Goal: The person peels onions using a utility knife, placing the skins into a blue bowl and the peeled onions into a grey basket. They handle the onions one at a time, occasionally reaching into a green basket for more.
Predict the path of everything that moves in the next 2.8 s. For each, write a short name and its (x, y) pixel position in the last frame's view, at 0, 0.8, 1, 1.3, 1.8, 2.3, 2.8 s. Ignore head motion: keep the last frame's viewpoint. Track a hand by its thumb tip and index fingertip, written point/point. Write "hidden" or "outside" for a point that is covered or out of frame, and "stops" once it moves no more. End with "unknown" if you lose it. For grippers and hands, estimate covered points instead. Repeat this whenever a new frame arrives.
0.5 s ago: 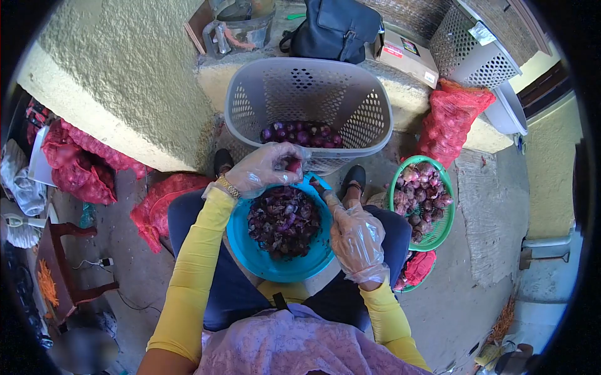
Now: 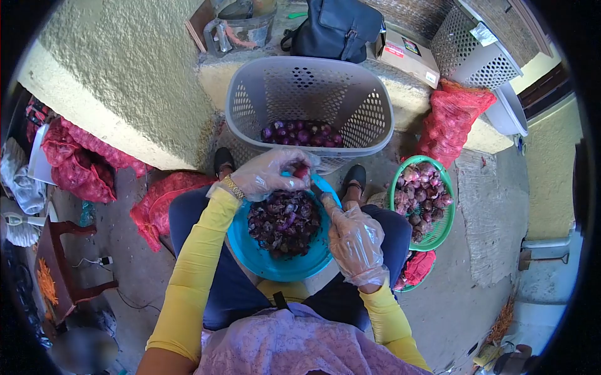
small red onion: (300, 171) (295, 161) (301, 149) (302, 146) (296, 139) stops
dark utility knife: (321, 193) (325, 197) (344, 194) (341, 173) (323, 161) (311, 154) (308, 155)
left hand: (305, 188)/(314, 168) (300, 177)/(309, 157) (299, 152)/(307, 135) (298, 153)/(307, 127) (300, 148)/(302, 134) stops
right hand: (337, 222)/(327, 197) (346, 230)/(335, 202) (352, 216)/(349, 189) (350, 202)/(355, 173) (325, 188)/(333, 159) (311, 184)/(322, 152) (308, 186)/(319, 152)

